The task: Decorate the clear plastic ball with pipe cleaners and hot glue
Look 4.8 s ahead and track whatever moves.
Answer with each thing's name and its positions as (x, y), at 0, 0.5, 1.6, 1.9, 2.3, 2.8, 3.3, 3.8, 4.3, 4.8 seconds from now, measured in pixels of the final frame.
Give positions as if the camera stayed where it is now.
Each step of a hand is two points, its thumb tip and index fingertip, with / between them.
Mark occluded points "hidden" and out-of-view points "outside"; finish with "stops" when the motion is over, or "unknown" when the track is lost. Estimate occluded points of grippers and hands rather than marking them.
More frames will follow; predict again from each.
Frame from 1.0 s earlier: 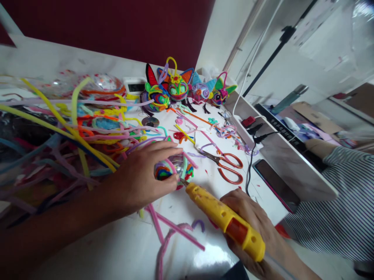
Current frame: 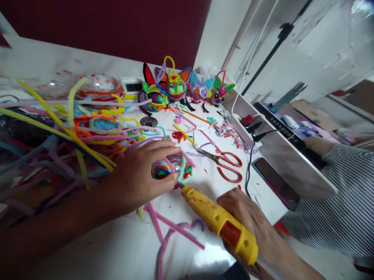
yellow hot glue gun: (217, 219) (219, 216) (212, 193) (201, 196) (217, 192) stops
right hand: (223, 225)/(217, 222) (224, 229)/(218, 221) (220, 203)/(214, 187) (213, 198)/(208, 181) (193, 175)/(187, 166) (190, 180)/(185, 174) (187, 185)/(182, 181) (184, 183)/(184, 185) (184, 181)/(184, 183) (185, 188)/(181, 183)

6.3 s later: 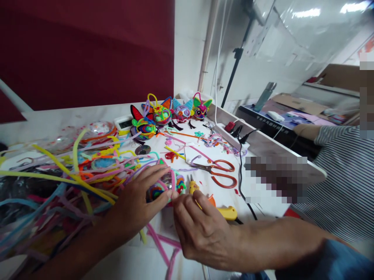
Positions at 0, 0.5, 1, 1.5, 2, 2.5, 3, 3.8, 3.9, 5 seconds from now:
right hand: (177, 221)/(171, 203) (179, 223)/(173, 208) (179, 226)/(171, 208) (178, 225)/(172, 207) (178, 226)/(171, 207) (179, 225)/(171, 207) (179, 227)/(170, 210) (179, 220)/(172, 210) (179, 221)/(171, 211) (175, 224)/(175, 225)

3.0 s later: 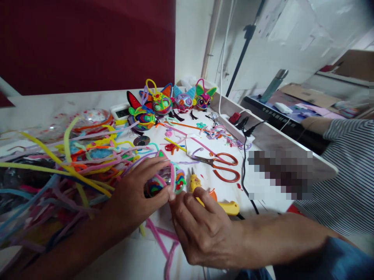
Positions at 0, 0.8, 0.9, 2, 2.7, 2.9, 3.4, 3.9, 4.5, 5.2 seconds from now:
clear plastic ball decorated with pipe cleaners: (166, 178) (166, 178) (166, 178) (165, 178) (166, 182) (166, 183) (166, 184) (168, 183) (168, 187) (167, 188)
left hand: (168, 182)/(171, 164) (166, 182)/(169, 163) (166, 182)/(169, 163) (168, 182)/(170, 164) (165, 186)/(172, 166) (166, 187)/(172, 166) (166, 192)/(174, 168) (166, 194)/(173, 170) (165, 200)/(173, 177) (167, 201)/(172, 179)
right hand: (178, 223)/(169, 204) (178, 216)/(171, 205) (178, 217)/(170, 206) (174, 220)/(174, 220) (186, 183)/(178, 176) (184, 187)/(176, 175) (178, 195)/(175, 170) (179, 196)/(174, 173) (179, 201)/(174, 183) (179, 200)/(172, 182)

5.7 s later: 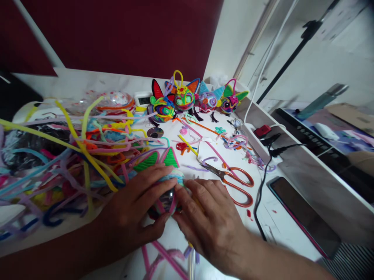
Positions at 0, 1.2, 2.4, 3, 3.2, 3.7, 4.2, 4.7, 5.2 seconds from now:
left hand: (163, 206)/(174, 185) (153, 210)/(169, 191) (153, 211)/(169, 194) (155, 213)/(171, 194) (155, 213)/(171, 193) (157, 214)/(172, 192) (159, 215)/(172, 194) stops
right hand: (176, 214)/(174, 189) (168, 213)/(172, 176) (166, 218)/(172, 177) (167, 222)/(172, 175) (169, 219)/(173, 176) (170, 216)/(174, 175) (167, 230)/(175, 172) (164, 238)/(173, 174) (167, 228)/(170, 176)

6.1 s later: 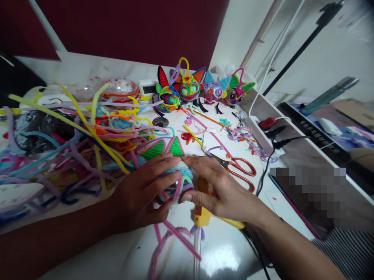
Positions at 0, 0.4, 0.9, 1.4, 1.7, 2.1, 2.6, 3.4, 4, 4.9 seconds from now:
yellow hot glue gun: (203, 207) (203, 207) (203, 207) (203, 207) (203, 207) (203, 207) (203, 207) (227, 194) (228, 192) (229, 189)
left hand: (168, 196)/(183, 178) (168, 195)/(181, 178) (168, 195)/(180, 178) (167, 195)/(177, 179) (167, 195)/(177, 182) (167, 192)/(178, 181) (164, 192)/(178, 178) (163, 193)/(177, 178) stops
right hand: (182, 198)/(178, 163) (180, 197)/(180, 161) (180, 197)/(179, 162) (180, 196)/(180, 162) (180, 197)/(180, 161) (215, 172)/(208, 153) (243, 182)/(227, 170) (238, 210)/(228, 190) unknown

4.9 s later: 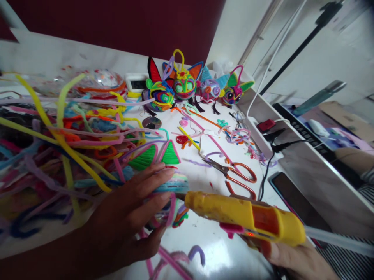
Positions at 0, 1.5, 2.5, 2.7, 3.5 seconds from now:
yellow hot glue gun: (241, 216) (247, 225) (208, 217) (208, 236) (208, 236)
clear plastic ball decorated with pipe cleaners: (167, 197) (168, 197) (165, 201) (164, 204) (161, 205)
left hand: (155, 211)/(172, 201) (154, 213)/(174, 204) (159, 209)/(178, 197) stops
right hand: (267, 256)/(228, 238) (268, 267)/(222, 238) (220, 235)/(215, 211) (217, 239)/(205, 215) (187, 227)/(179, 213)

